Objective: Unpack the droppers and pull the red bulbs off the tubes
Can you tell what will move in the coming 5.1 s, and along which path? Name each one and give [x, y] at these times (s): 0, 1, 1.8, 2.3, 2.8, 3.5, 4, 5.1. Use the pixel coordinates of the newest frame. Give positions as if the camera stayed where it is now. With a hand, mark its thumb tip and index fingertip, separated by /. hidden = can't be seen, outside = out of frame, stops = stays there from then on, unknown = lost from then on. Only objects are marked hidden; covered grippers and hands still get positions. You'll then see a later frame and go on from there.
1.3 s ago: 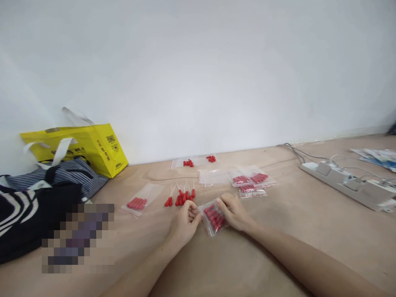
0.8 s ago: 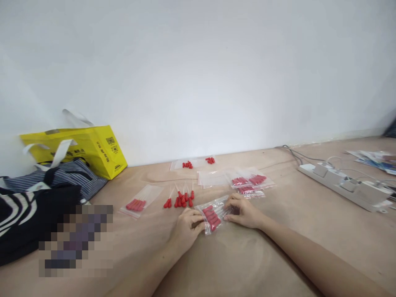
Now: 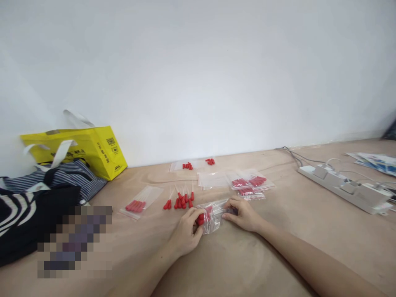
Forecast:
clear zip bag: [216, 215] [214, 217] [214, 215] [213, 215] [211, 222] [212, 221] [212, 221] [215, 217]
bunch of red-bulb droppers: [204, 218] [192, 220] [159, 199] [158, 201] [162, 203] [162, 203] [162, 203] hidden
bunch of red-bulb droppers: [212, 210] [211, 210] [212, 210] [211, 210] [207, 216] [196, 222] [191, 226] [169, 200]
left hand: [200, 226]/[208, 215] [199, 222]/[206, 218] [163, 198]/[162, 200] [162, 199]/[163, 200] [201, 224]/[203, 222] [194, 226]/[198, 223] [188, 231]/[195, 228] [178, 190]/[175, 192]
right hand: [224, 215]/[226, 213] [224, 216]/[226, 215] [226, 214]/[228, 215] [225, 214]/[227, 215] [222, 218]/[223, 222] [225, 216]/[225, 222] [227, 216]/[228, 222] [228, 213]/[229, 218]

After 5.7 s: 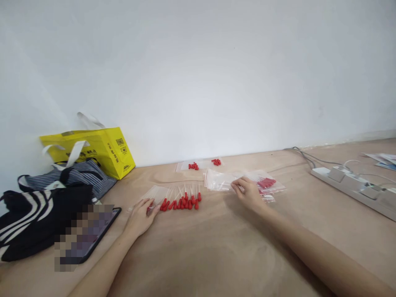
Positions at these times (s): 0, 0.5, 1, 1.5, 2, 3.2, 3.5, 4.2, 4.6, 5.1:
clear zip bag: [152, 200] [149, 201] [150, 220] [159, 261] [214, 227] [215, 233] [217, 237] [220, 238] [220, 241] [218, 236]
left hand: [156, 206]/[155, 201] [150, 209]/[150, 211] [153, 218]/[150, 228] [162, 250]/[158, 258] [206, 221]/[206, 224] [209, 224]/[202, 233] [210, 227]/[201, 232] [212, 222]/[202, 228] [211, 229]/[204, 231] [207, 222]/[199, 227]
right hand: [233, 186]/[231, 189] [227, 191]/[221, 188] [226, 198]/[222, 197] [227, 209]/[223, 208] [223, 243]/[214, 224] [209, 227]/[205, 216] [207, 220]/[200, 221] [209, 222]/[206, 225] [208, 227]/[203, 229] [212, 222]/[205, 225]

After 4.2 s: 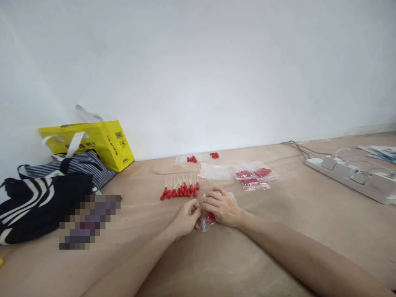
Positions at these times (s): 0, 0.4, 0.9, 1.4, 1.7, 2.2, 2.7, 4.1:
clear zip bag: [215, 212] [216, 213] [214, 211] [211, 208] [213, 209] [213, 210] [212, 208] [213, 204]
bunch of red-bulb droppers: hidden hidden hidden [207, 204] [209, 206] [209, 207] [205, 208] [192, 200]
bunch of red-bulb droppers: hidden hidden hidden [209, 214] [211, 213] [211, 213] [209, 212] [208, 206]
left hand: [209, 206]/[199, 212] [208, 212]/[202, 215] [205, 206]/[196, 212] [201, 212]/[201, 207] [209, 215]/[215, 206] [208, 216]/[214, 206] [202, 210]/[212, 203] [191, 204]/[198, 202]
right hand: [206, 207]/[203, 211] [205, 211]/[200, 213] [209, 206]/[202, 209] [219, 218]/[212, 197] [219, 211]/[212, 198] [221, 211]/[215, 202] [223, 206]/[222, 204] [226, 200]/[230, 203]

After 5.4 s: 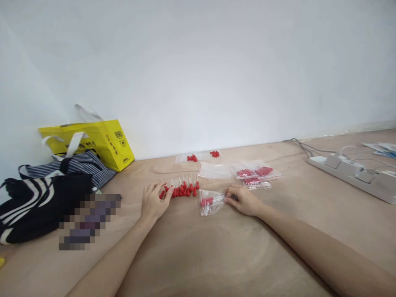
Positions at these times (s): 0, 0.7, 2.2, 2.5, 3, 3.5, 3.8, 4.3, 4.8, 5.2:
clear zip bag: [212, 203] [209, 208] [211, 204] [211, 203] [211, 203] [210, 200] [212, 171] [213, 171] [214, 173] [215, 178]
bunch of red-bulb droppers: [209, 201] [206, 206] [168, 191] [156, 191] [154, 184] [160, 194] [162, 194] [164, 191] [164, 192] [162, 194]
left hand: [171, 188]/[167, 183] [202, 214]/[206, 211] [175, 185]/[172, 178] [155, 179]/[152, 180] [159, 183]/[157, 183] [161, 186]/[160, 188] [161, 187]/[160, 185] [169, 189]/[168, 186] [172, 189]/[167, 183] [172, 201]/[169, 183]
right hand: [226, 199]/[230, 202] [222, 206]/[225, 208] [225, 202]/[227, 204] [225, 202]/[226, 204] [225, 202]/[226, 205] [225, 199]/[226, 200] [223, 173]/[222, 174] [210, 178]/[214, 172] [216, 174]/[216, 171] [242, 179]/[240, 174]

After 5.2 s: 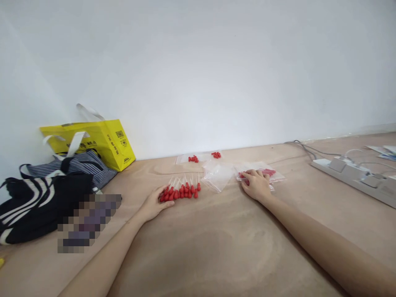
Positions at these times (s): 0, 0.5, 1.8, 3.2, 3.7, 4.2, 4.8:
clear zip bag of red droppers: [249, 176] [249, 173] [206, 218] [206, 218] [204, 216] [207, 215] [212, 216]
stack of empty clear bags: [219, 176] [219, 176] [217, 177] [206, 187] [147, 185] [145, 190] [143, 190]
left hand: [173, 202]/[170, 184] [174, 203]/[169, 183] [167, 188]/[163, 185] [210, 186]/[208, 178] [154, 191]/[154, 189] [155, 195]/[152, 181] [152, 197]/[157, 184]
right hand: [244, 182]/[242, 176] [258, 165]/[258, 167] [216, 180]/[222, 171] [212, 179]/[213, 176] [217, 205]/[221, 204] [219, 207]/[221, 199] [230, 206]/[228, 194]

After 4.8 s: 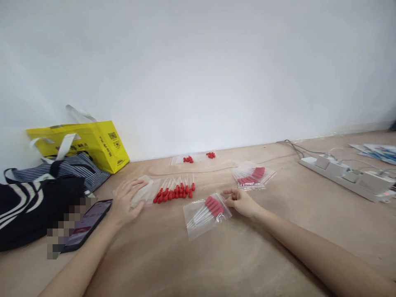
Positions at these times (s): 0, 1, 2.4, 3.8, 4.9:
clear zip bag of red droppers: [207, 215] [197, 223] [196, 226] [194, 231] [198, 219]
left hand: [146, 199]/[151, 186] [205, 213]/[208, 215] [206, 214]/[213, 218] [203, 210]/[207, 216] [196, 229]/[201, 205]
right hand: [223, 205]/[221, 194] [217, 222]/[215, 222] [217, 215]/[212, 222] [214, 214]/[216, 221] [210, 224]/[203, 213]

